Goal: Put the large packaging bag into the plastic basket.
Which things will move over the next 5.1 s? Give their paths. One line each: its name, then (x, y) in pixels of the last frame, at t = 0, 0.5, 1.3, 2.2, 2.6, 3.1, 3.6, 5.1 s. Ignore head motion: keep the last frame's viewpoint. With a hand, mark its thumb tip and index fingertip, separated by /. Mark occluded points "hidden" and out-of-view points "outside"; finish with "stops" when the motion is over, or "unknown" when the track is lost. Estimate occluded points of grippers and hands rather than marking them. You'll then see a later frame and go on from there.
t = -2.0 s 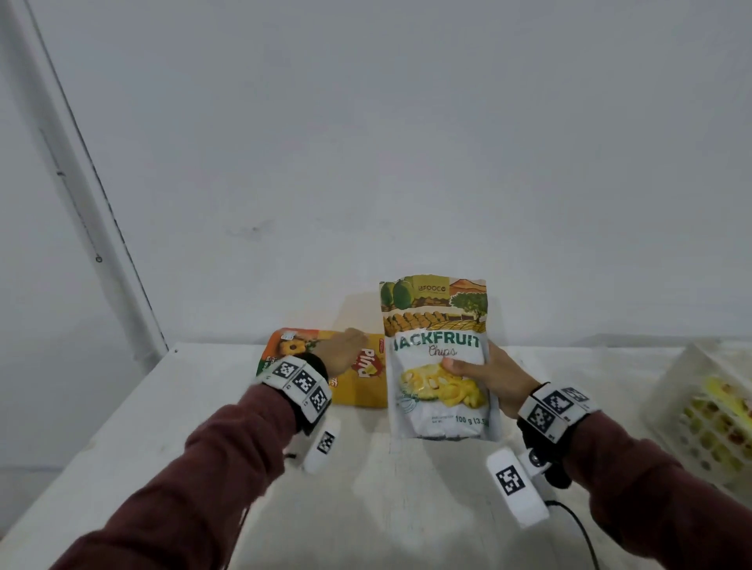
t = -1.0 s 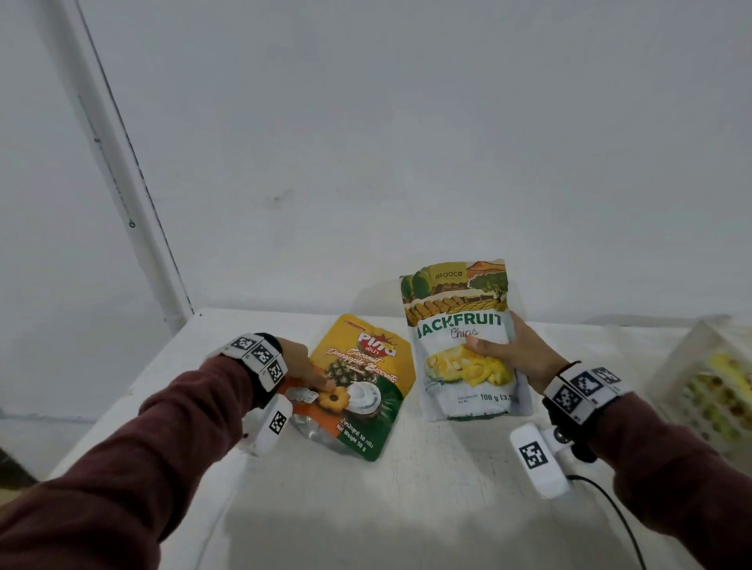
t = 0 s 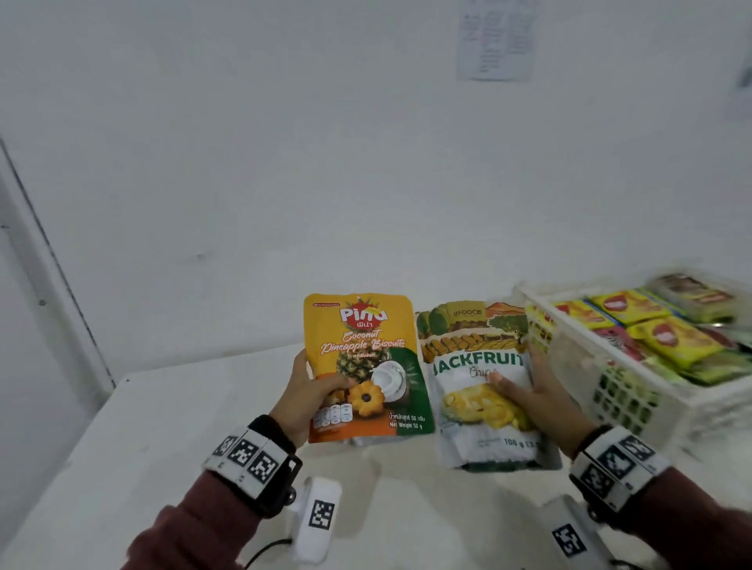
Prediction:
jackfruit chips pouch: (484, 385) (708, 327) (751, 256) (683, 335) (692, 338) (699, 333) (694, 329) (581, 425)
orange Pina biscuit pouch: (365, 368) (541, 306) (646, 280) (637, 353) (623, 362) (625, 351) (620, 348) (460, 542)
white plastic basket of snacks: (646, 358) (646, 358) (646, 358) (646, 358) (646, 358) (646, 358) (646, 358) (531, 503)
left hand: (359, 383)/(333, 349) (542, 318)/(474, 261) (667, 271)/(648, 249) (667, 327)/(621, 307) (684, 360)/(629, 315) (680, 325)/(630, 302) (582, 327)/(558, 343) outside
right hand: (490, 372)/(512, 331) outside outside (724, 306)/(681, 282) outside/(679, 310) (742, 313)/(683, 290) outside (589, 350)/(615, 349)

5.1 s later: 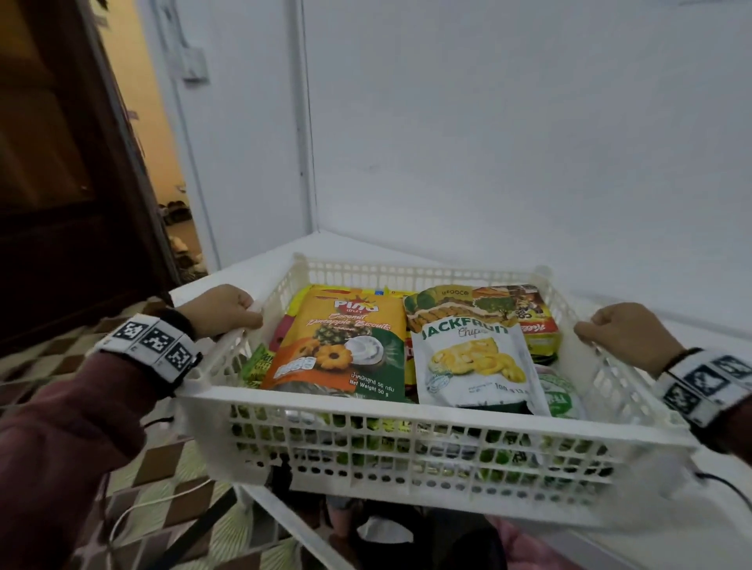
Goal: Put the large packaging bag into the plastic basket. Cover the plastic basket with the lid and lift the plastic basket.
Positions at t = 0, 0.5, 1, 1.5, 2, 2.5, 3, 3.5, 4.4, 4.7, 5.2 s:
jackfruit chips pouch: (470, 349) (411, 296) (417, 266) (422, 258) (423, 251) stops
orange Pina biscuit pouch: (342, 344) (319, 295) (346, 258) (359, 246) stops
white plastic basket of snacks: (423, 394) (386, 338) (397, 303) (409, 292) (410, 294) (406, 283) stops
translucent lattice basket lid: hidden hidden hidden hidden hidden hidden (716, 399) (716, 399) (710, 404) (716, 402) (729, 359)
left hand: (256, 323)/(238, 319) (258, 271)/(244, 269) (303, 233)/(293, 234) (319, 225)/(306, 220) (318, 221)/(308, 225) (311, 177)/(315, 180) (504, 326)/(505, 328) (608, 370)/(600, 356) (592, 350)/(572, 328) (594, 343)/(595, 327) (606, 316)/(591, 293)
right hand: (577, 333)/(601, 342) (492, 286)/(507, 290) (484, 260)/(496, 262) (486, 259)/(490, 257) (480, 250)/(494, 263) (486, 272)/(488, 281) (633, 424)/(652, 407) outside outside outside outside

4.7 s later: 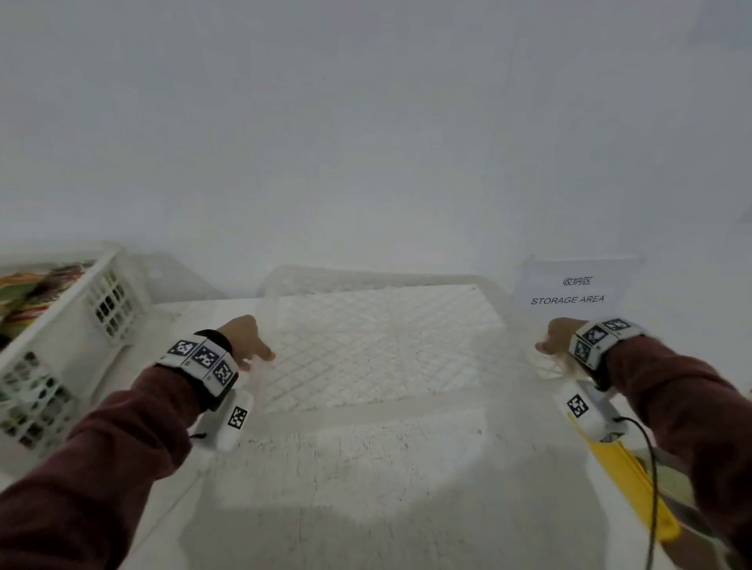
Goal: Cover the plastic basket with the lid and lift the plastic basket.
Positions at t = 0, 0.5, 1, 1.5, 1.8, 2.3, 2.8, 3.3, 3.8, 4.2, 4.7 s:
translucent lattice basket lid: (397, 344) (393, 307) (376, 302) (326, 330) (256, 363) (5, 374) outside outside outside outside outside
left hand: (266, 363)/(256, 349) (261, 332)/(247, 305) (192, 342)/(183, 292) (39, 416)/(20, 346) outside outside outside outside outside outside outside
right hand: (530, 334)/(550, 333) (549, 328)/(568, 325) (525, 351)/(540, 341) (503, 418)/(526, 397) (433, 477)/(458, 429) (122, 473)/(165, 443) outside/(17, 390) (4, 353)/(39, 351) outside/(12, 358) outside/(30, 338) outside/(61, 336)

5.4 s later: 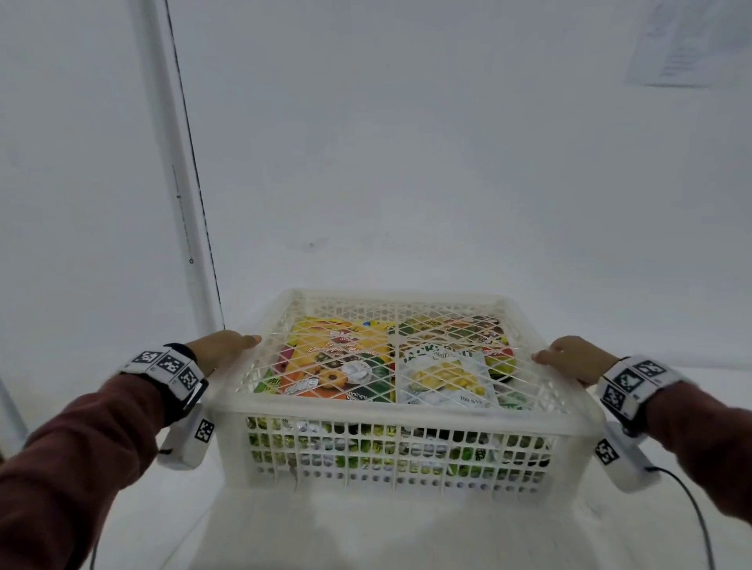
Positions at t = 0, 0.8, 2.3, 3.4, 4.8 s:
jackfruit chips pouch: (444, 369) (447, 377) outside hidden outside
orange Pina biscuit pouch: (337, 363) (337, 367) outside hidden outside
white plastic basket of snacks: (397, 402) (396, 409) outside hidden outside
translucent lattice basket lid: (397, 358) (397, 364) outside hidden outside
left hand: (270, 340)/(250, 355) (269, 353)/(255, 377) (671, 491)/(659, 493) outside outside
right hand: (533, 356)/(558, 368) (527, 370)/(566, 380) unknown

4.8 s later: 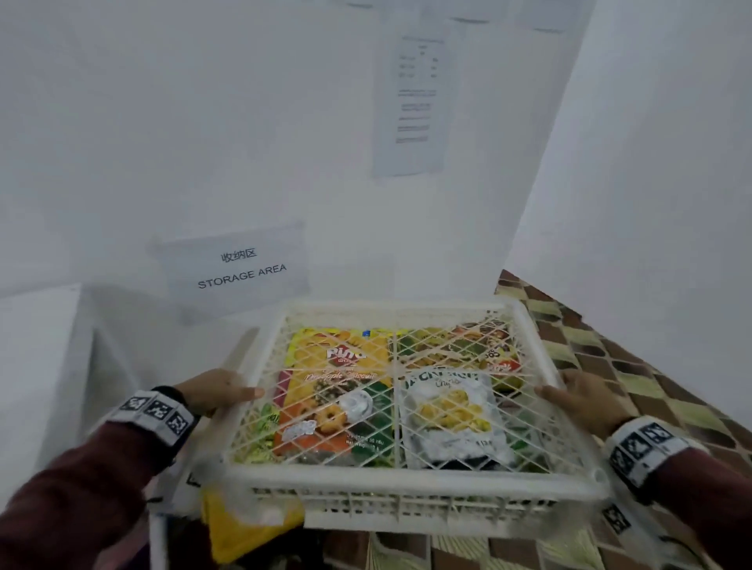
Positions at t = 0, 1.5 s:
jackfruit chips pouch: (451, 403) (331, 412)
orange Pina biscuit pouch: (337, 400) (272, 435)
white plastic basket of snacks: (399, 423) (309, 424)
translucent lattice basket lid: (397, 394) (307, 420)
left hand: (270, 389)/(234, 396) (233, 467)/(219, 474)
right hand: (528, 391)/(553, 402) (372, 392)/(382, 392)

